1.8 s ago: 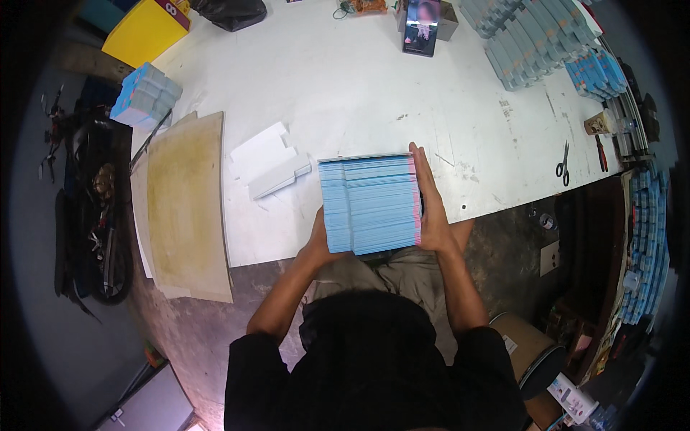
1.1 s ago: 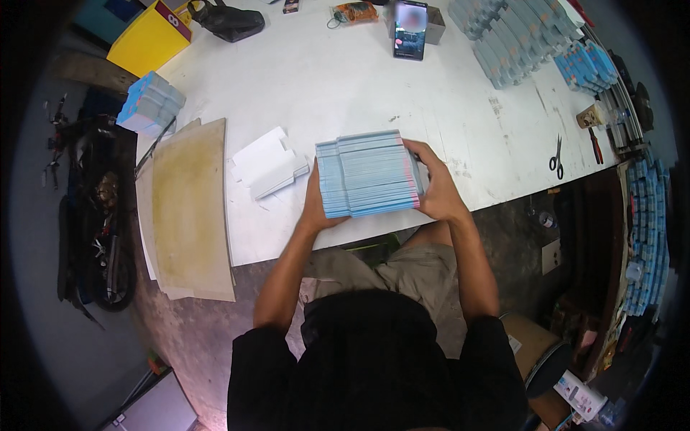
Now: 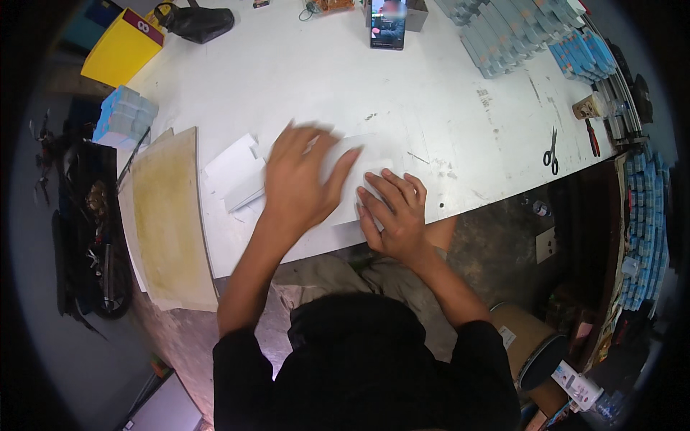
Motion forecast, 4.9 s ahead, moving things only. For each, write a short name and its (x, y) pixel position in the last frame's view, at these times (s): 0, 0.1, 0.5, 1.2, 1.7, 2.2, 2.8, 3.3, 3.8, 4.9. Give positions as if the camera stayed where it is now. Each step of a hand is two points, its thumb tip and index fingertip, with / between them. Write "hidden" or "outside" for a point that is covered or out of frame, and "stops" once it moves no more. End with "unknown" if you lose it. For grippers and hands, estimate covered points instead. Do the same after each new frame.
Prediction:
white die-cut carton blanks: hidden hidden hidden (353, 189) (355, 169) (421, 164) (453, 162) (453, 162) hidden hidden
white die-cut carton blanks: hidden hidden hidden hidden hidden hidden (360, 182) (355, 171) (448, 162) (454, 164)
left hand: (343, 149)/(336, 137) (365, 128)/(352, 126) (370, 130)/(347, 152) (350, 222)/(338, 182) (341, 190)/(349, 101) (363, 224)/(343, 136) (353, 221)/(336, 172) (351, 205)/(347, 135) (352, 223)/(332, 182) (348, 205)/(352, 123)
right hand: (364, 210)/(362, 193) (365, 209)/(363, 192) (365, 212)/(362, 192) (379, 218)/(373, 196) (375, 193)/(397, 151) (443, 189)/(430, 176) (383, 219)/(374, 201) (373, 199)/(372, 171) (436, 207)/(438, 192) (372, 206)/(364, 183)

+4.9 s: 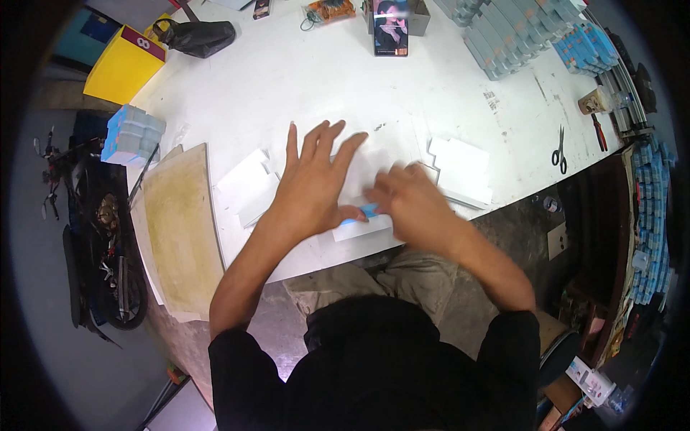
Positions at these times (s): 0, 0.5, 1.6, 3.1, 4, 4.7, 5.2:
white die-cut carton blanks: (364, 185) (457, 170) (461, 173) hidden hidden hidden hidden
white die-cut carton blanks: hidden hidden (365, 185) (451, 169) hidden hidden hidden
white die-cut carton blanks: hidden hidden hidden (372, 196) (369, 188) (451, 174) (457, 169)
left hand: (360, 217)/(359, 137) (363, 238)/(342, 201) (363, 216)/(361, 125) (366, 232)/(353, 196) (360, 213)/(354, 146) (371, 243)/(346, 200) (360, 231)/(344, 200)
right hand: (383, 217)/(375, 195) (453, 215)/(447, 195) (389, 211)/(385, 187) (407, 231)/(397, 218) (391, 201)/(412, 179) (469, 209)/(464, 196) (387, 232)/(381, 217)

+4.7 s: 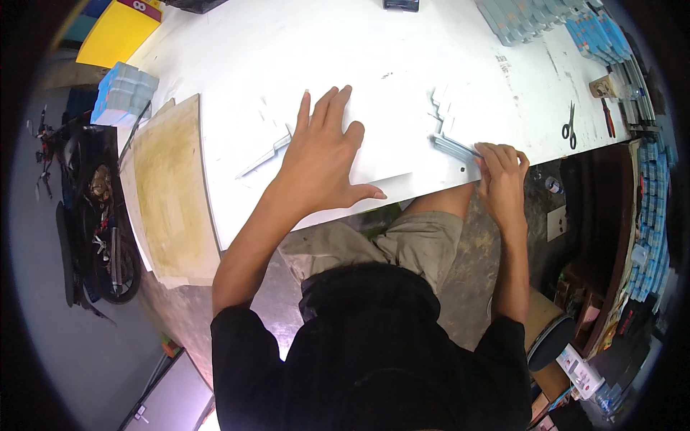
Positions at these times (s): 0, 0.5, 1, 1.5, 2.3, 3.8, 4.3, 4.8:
white die-cut carton blanks: hidden (376, 141) (370, 124) (384, 134) (475, 119) hidden hidden hidden
white die-cut carton blanks: hidden hidden hidden hidden (376, 132) (482, 118) (482, 118) hidden
white die-cut carton blanks: hidden hidden hidden hidden hidden (380, 132) (368, 122) (482, 118)
left hand: (376, 190)/(350, 140) (364, 177)/(348, 141) (361, 157)/(363, 83) (380, 179)/(368, 87) (362, 180)/(348, 140) (373, 176)/(359, 137) (362, 156)/(350, 62) (367, 146)/(358, 120)
right hand: (481, 164)/(476, 150) (393, 179)/(387, 161) (387, 144)/(400, 120) (417, 165)/(401, 151) (395, 178)/(392, 169) (400, 174)/(389, 157) (388, 141)/(403, 104) (495, 166)/(486, 143)

